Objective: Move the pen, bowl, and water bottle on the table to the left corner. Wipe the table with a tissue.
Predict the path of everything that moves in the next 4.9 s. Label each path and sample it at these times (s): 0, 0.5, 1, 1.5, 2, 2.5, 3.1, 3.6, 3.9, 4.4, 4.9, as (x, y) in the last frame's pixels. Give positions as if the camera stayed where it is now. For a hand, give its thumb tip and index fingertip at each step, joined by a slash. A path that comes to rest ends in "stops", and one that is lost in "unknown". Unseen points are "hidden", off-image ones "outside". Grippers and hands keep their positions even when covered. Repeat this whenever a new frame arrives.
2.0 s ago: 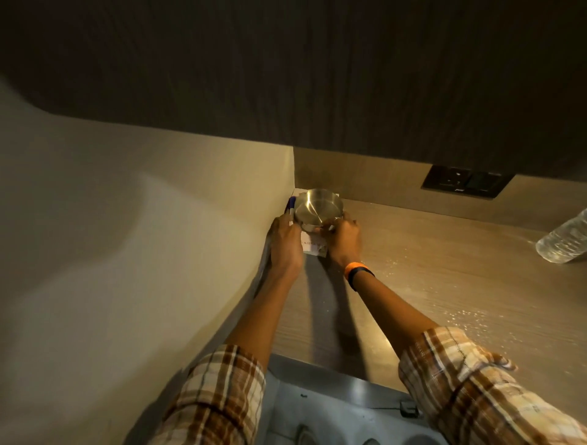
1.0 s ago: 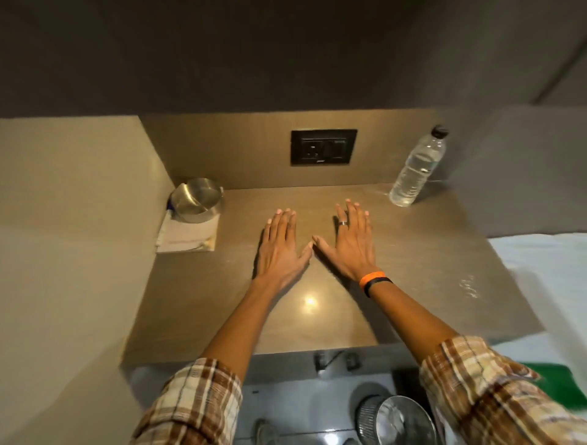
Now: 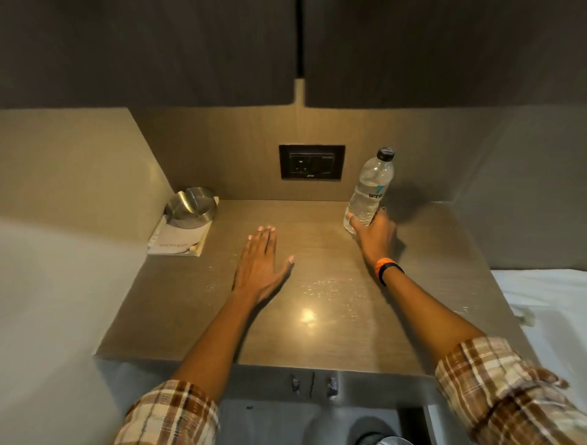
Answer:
clear water bottle with black cap: (370, 191) (244, 189) (234, 188) stops
clear spray bottle: (525, 319) (525, 319) (525, 319) (525, 319) (526, 315) (527, 312) (454, 325) (263, 333) (303, 303) (395, 342) (493, 365)
left hand: (293, 256)/(271, 229) (227, 256)/(212, 229) (226, 257)/(216, 233) (377, 273)/(362, 235) (479, 286)/(453, 245) (478, 286)/(449, 250) (350, 291)/(327, 257) (140, 309)/(140, 290) (202, 296)/(198, 268) (298, 270)/(289, 242) (404, 278)/(387, 248)
right hand: (349, 215)/(364, 214) (230, 213)/(250, 201) (221, 213)/(258, 191) (384, 262)/(419, 236) (537, 306)/(559, 296) (542, 307)/(536, 304) (453, 265)/(427, 282) (239, 282)/(242, 291) (287, 244)/(288, 273) (392, 272)/(385, 309) (500, 297)/(491, 331)

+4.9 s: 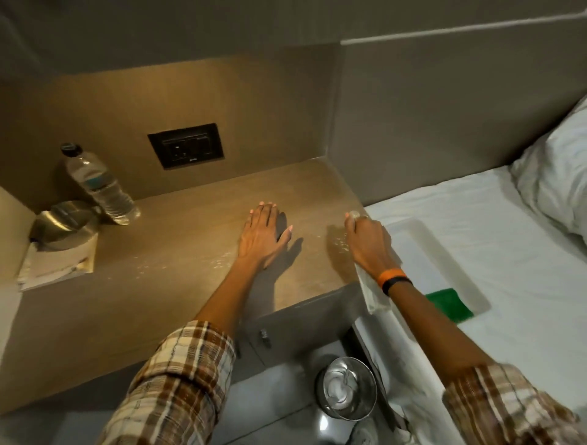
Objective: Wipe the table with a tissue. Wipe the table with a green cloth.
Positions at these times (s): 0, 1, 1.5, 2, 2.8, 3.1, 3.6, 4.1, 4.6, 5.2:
clear spray bottle: (366, 266) (387, 236) stops
folded green cloth: (447, 306) (447, 306) (447, 306) (441, 310) (393, 240) (350, 240) (317, 186) (334, 194) (316, 194) (281, 240)
left hand: (293, 226)/(277, 206) (357, 214)/(338, 195) (457, 262)/(432, 237) (428, 309)/(423, 297) (378, 244)/(371, 225) (307, 229)/(294, 215) (275, 211)/(259, 194) (275, 210)/(260, 193) (275, 210)/(260, 192) (268, 198)/(263, 197)
right hand: (357, 215)/(357, 242) (387, 228)/(385, 227) (431, 266)/(440, 255) (455, 302)/(459, 292) (394, 198)/(392, 204) (336, 235)/(354, 217) (302, 182)/(315, 166) (324, 194)/(334, 176) (312, 200)/(307, 178) (258, 247)/(266, 218)

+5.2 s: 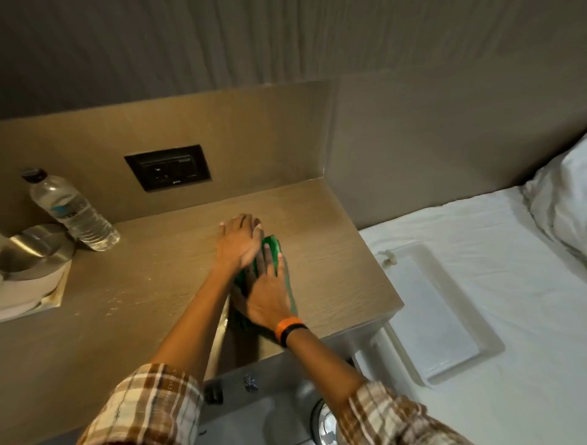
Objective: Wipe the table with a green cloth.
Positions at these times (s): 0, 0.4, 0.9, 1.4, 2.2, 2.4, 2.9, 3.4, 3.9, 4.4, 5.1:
folded green cloth: (266, 275) (262, 273) (216, 265) (184, 324) (127, 257) (115, 306) (54, 376) (53, 371) outside (76, 403) (251, 362)
left hand: (256, 226)/(251, 223) (280, 263)/(268, 239) (230, 256)/(201, 247) (206, 312)/(189, 283) (11, 348)/outside (15, 345)/outside outside/(4, 318) (77, 343)/(63, 312) (15, 379)/outside (77, 378)/(63, 377) (212, 347)/(202, 337)
right hand: (240, 283)/(252, 249) (295, 273)/(306, 247) (291, 274)/(305, 247) (286, 277)/(301, 253) (136, 258)/(143, 235) (114, 300)/(128, 271) (52, 383)/(64, 339) (142, 363)/(125, 343) (36, 396)/(54, 366) (136, 357)/(133, 341) (297, 331)/(299, 323)

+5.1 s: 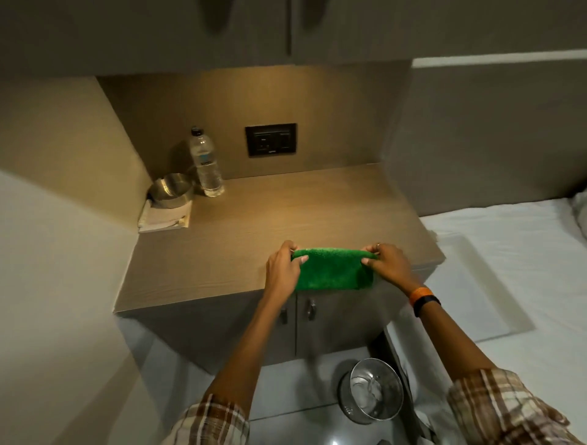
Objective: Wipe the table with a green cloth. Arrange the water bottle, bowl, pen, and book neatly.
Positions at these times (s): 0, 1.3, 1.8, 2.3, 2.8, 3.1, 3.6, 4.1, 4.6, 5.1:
clear water bottle with black cap: (206, 162) (206, 162) (206, 162) (206, 162) (206, 162) (207, 160) (279, 159) (357, 152) stops
folded green cloth: (333, 269) (478, 319) (472, 316) stops
left hand: (305, 257)/(297, 251) (464, 322)/(457, 302) (473, 238)/(460, 208) (295, 220)/(269, 197) (229, 234)/(209, 214) (230, 236)/(211, 219) (276, 227)/(258, 206) (325, 216)/(306, 196) (303, 219)/(282, 199) (203, 240)/(184, 220)
right hand: (363, 260)/(363, 256) (484, 315)/(491, 306) (477, 236)/(499, 211) (300, 220)/(319, 190) (212, 203)/(232, 183) (199, 185)/(215, 181) (268, 180)/(281, 178) (343, 172)/(350, 172) (334, 191)/(367, 170) (181, 207)/(189, 193)

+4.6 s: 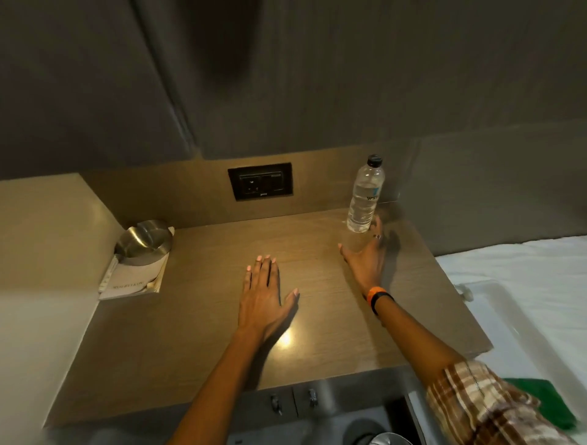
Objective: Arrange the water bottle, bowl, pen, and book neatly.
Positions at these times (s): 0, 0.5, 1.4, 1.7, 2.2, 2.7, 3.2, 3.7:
white marker pen with blue cap: (108, 272) (108, 272) (108, 272) (108, 272) (108, 272) (112, 258) (202, 248) (209, 248)
small steel bowl: (144, 242) (144, 242) (283, 234) stops
left hand: (298, 287)/(273, 257) (171, 314)/(151, 286) (270, 292)/(251, 260) (271, 287)/(250, 257) (155, 314)/(122, 285) (142, 323)/(109, 298) (178, 309)/(155, 279) (201, 307)/(184, 277)
right hand: (338, 247)/(380, 219) (148, 271)/(160, 250) (272, 255)/(287, 257) (276, 258)/(296, 242) (137, 276)/(145, 270) (111, 268)/(121, 259) (203, 260)/(205, 255) (209, 257)/(216, 262)

